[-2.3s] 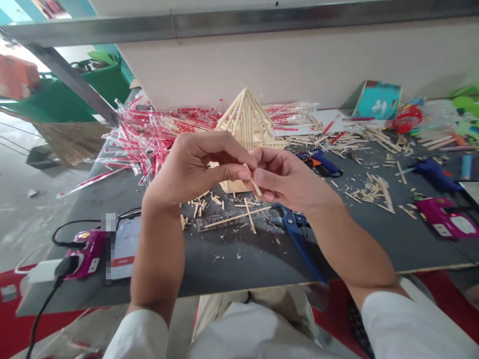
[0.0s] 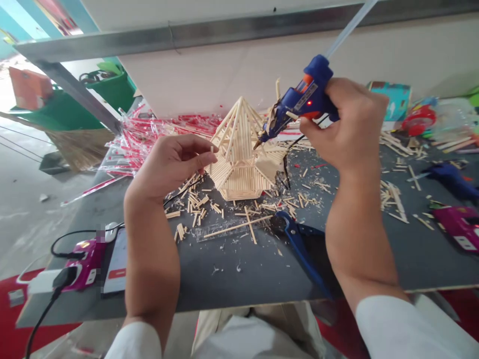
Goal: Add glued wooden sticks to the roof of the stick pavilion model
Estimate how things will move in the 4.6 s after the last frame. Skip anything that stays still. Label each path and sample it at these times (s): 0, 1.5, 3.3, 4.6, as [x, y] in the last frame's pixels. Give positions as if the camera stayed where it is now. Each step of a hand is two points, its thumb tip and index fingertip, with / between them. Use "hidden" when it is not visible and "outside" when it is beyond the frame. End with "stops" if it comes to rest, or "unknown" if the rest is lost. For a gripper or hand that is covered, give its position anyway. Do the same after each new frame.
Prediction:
blue hot glue gun with orange trigger: [305, 97] [306, 100] [320, 171] hidden
short wooden stick: [212, 152] [212, 153] [225, 144] [237, 149]
left hand: [218, 159]/[217, 154] [216, 157]/[215, 153] [234, 153]/[223, 152] [249, 158]/[237, 147]
right hand: [298, 124]/[302, 101] [303, 125]/[300, 98] [312, 157]/[325, 151] [245, 178]/[232, 153]

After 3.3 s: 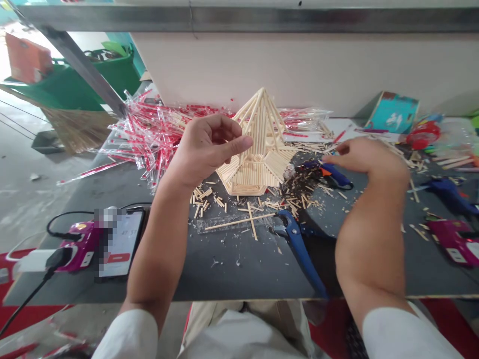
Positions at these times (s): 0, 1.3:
short wooden stick: [244, 134] [256, 140]
left hand: [253, 143]/[240, 142] [268, 151]/[256, 138]
right hand: [321, 159]/[336, 153] [261, 170]/[253, 143]

